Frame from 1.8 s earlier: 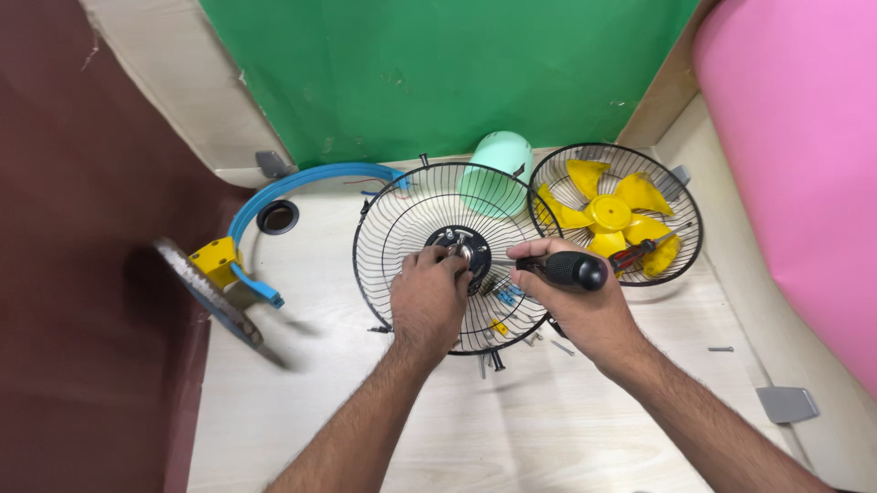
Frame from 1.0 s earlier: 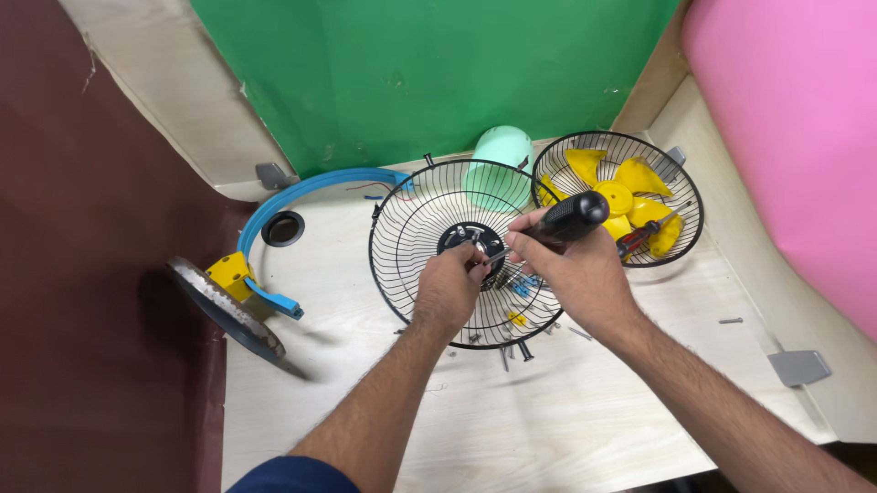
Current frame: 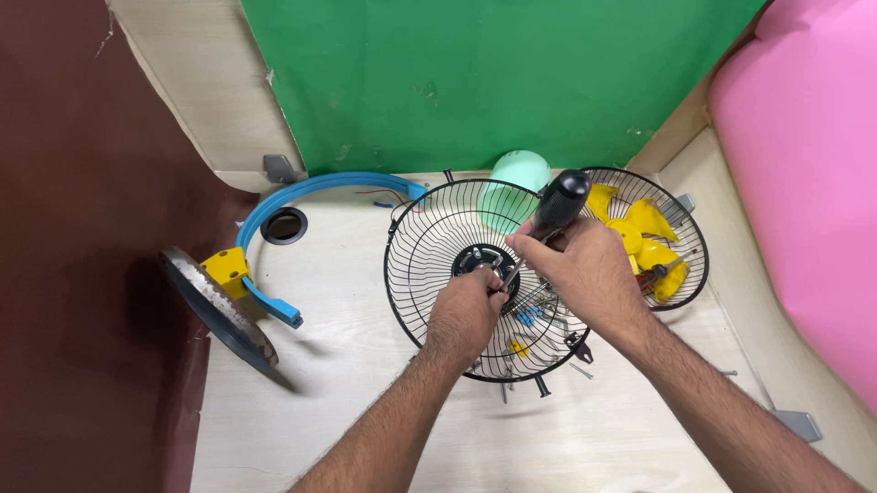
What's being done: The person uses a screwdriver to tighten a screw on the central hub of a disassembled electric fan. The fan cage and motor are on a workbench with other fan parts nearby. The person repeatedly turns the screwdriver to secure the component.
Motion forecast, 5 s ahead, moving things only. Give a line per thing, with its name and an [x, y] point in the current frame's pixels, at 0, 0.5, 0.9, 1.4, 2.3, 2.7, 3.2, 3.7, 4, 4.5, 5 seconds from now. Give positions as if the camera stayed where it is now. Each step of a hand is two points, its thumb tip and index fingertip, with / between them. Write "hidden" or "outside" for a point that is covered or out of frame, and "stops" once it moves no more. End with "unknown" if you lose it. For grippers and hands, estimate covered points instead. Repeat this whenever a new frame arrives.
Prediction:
black-handled screwdriver: [551, 216] [557, 211] [562, 209] [568, 205] [557, 203] [563, 207] [567, 211] [574, 217] stops
left hand: [504, 298]/[496, 294] [506, 299]/[496, 295] [497, 305]/[482, 279] [502, 324]/[487, 260] stops
right hand: [515, 246]/[530, 248] [519, 246]/[517, 250] [534, 246]/[527, 233] [533, 247]/[544, 236] [527, 247]/[528, 234] [527, 248]/[532, 237] [530, 250]/[536, 236] stops

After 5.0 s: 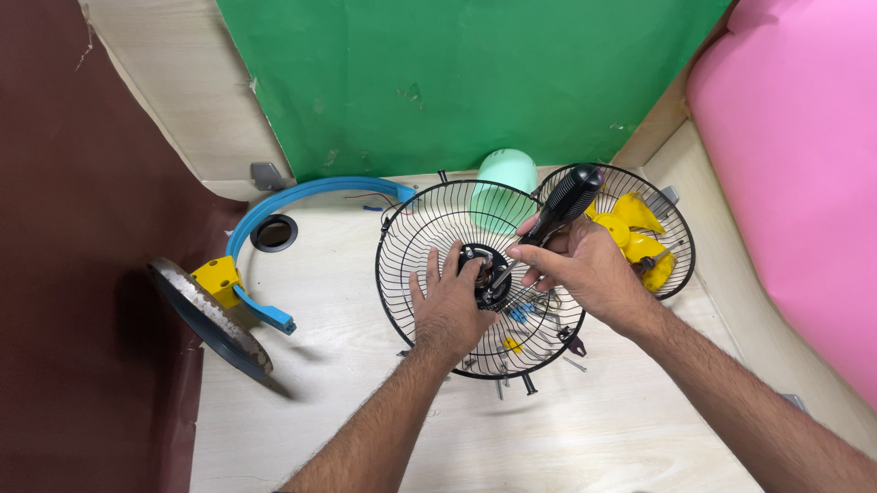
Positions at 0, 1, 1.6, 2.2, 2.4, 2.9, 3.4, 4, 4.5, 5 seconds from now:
black-handled screwdriver: [556, 214] [524, 229] [532, 227] [527, 218] [530, 215] [538, 220] [547, 215] [527, 218] [536, 226] [542, 216]
right hand: [520, 250]/[525, 234] [508, 272]/[502, 250] [509, 269]/[514, 247] [512, 260]/[499, 244] [505, 257]/[505, 236] [511, 260]/[503, 244] [507, 249]/[510, 236] [505, 257]/[505, 241] [512, 265]/[501, 246] [513, 258]/[513, 245]

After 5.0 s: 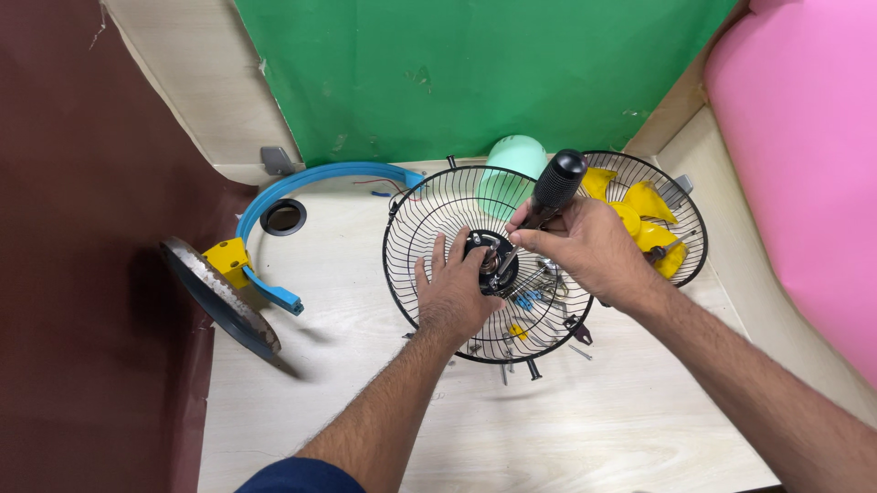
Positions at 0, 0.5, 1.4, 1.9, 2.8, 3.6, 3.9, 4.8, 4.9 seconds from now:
black-handled screwdriver: [548, 197] [548, 192] [557, 186] [548, 192] [562, 213] [571, 208] [566, 217] stops
right hand: [518, 240]/[518, 227] [530, 235]/[518, 218] [535, 234]/[527, 212] [528, 233]/[528, 211] [536, 241]/[530, 225] [538, 245]/[528, 225] [534, 254]/[525, 231] [534, 247]/[534, 232] [534, 246]/[535, 230]

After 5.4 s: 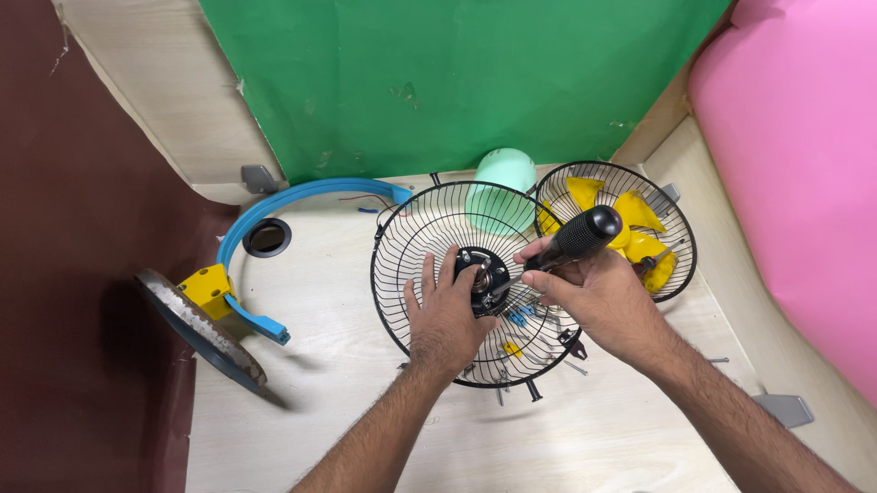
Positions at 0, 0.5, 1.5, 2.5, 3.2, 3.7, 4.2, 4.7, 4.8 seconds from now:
black-handled screwdriver: [565, 245] [571, 247] [572, 244] [538, 226] [576, 218] [633, 197] [571, 312] [577, 296] [576, 297]
left hand: [497, 328]/[473, 270] [495, 327]/[472, 270] [497, 327]/[473, 272] [500, 329]/[476, 271] [498, 329]/[475, 271] [498, 314]/[471, 273] [498, 297]/[462, 270] stops
right hand: [530, 277]/[530, 257] [533, 280]/[533, 257] [530, 281]/[524, 258] [522, 264]/[515, 245] [531, 250]/[540, 251] [577, 227]/[579, 239] [551, 330]/[578, 354] [566, 323]/[580, 326] [567, 322]/[581, 323]

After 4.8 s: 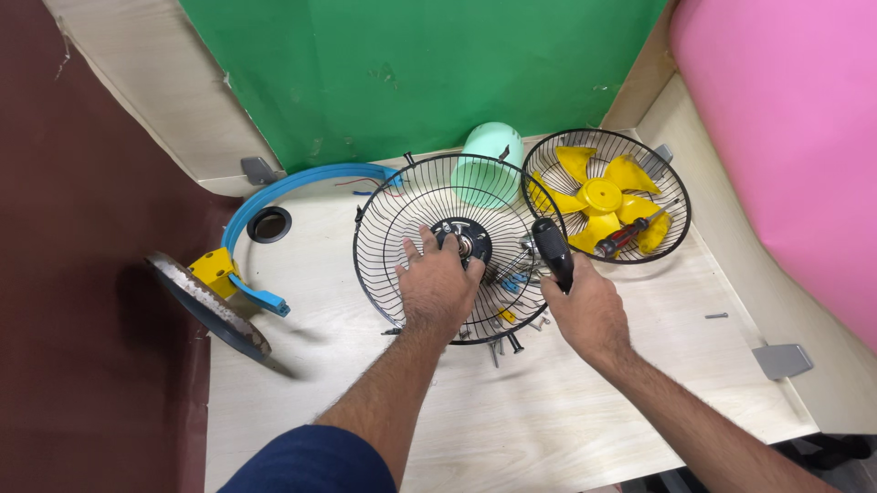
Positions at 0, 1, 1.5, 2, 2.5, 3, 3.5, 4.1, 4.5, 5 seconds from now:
black-handled screwdriver: [556, 257] [537, 290] [520, 274] [582, 186] [538, 170] [517, 174] [525, 180] [514, 178] [512, 175] [500, 189]
left hand: [474, 261]/[442, 242] [483, 282]/[454, 237] [485, 298]/[453, 237] [475, 290]/[462, 250] [469, 292]/[458, 253] [466, 292]/[445, 237] [469, 299]/[445, 236] [471, 300]/[452, 234] stops
right hand: [548, 282]/[563, 283] [530, 312]/[549, 318] [512, 298]/[528, 306] [560, 215]/[559, 206] [510, 192]/[521, 180] [488, 196]/[503, 180] [486, 205]/[526, 200] [476, 209]/[510, 203] [481, 209]/[500, 205] [478, 229]/[468, 210]

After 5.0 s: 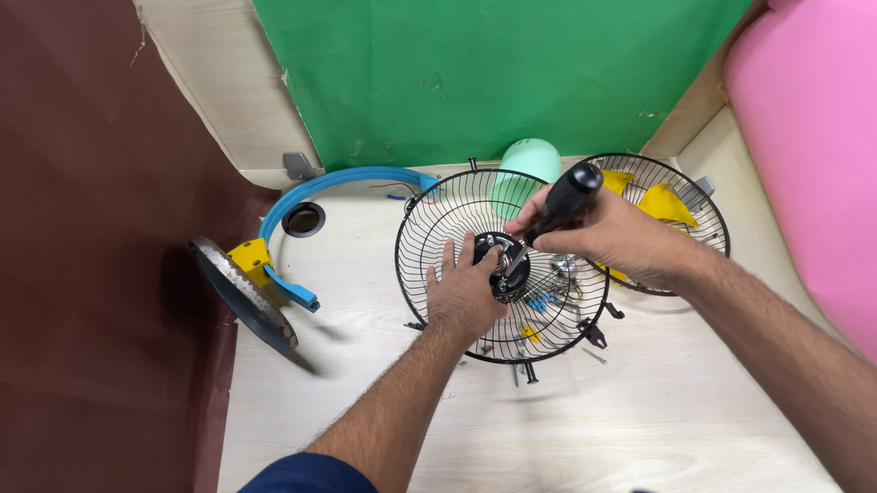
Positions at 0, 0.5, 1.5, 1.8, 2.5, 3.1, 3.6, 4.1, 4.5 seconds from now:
black-handled screwdriver: [559, 207] [576, 187] [572, 190] [570, 190] [566, 185] [563, 184] [575, 182] stops
right hand: [533, 245]/[523, 224] [538, 228]/[552, 226] [542, 235]/[536, 214] [539, 234]/[538, 217] [534, 228]/[529, 215] [538, 228]/[530, 212] [540, 222]/[543, 202] [542, 225]/[557, 226] [540, 233]/[538, 217]

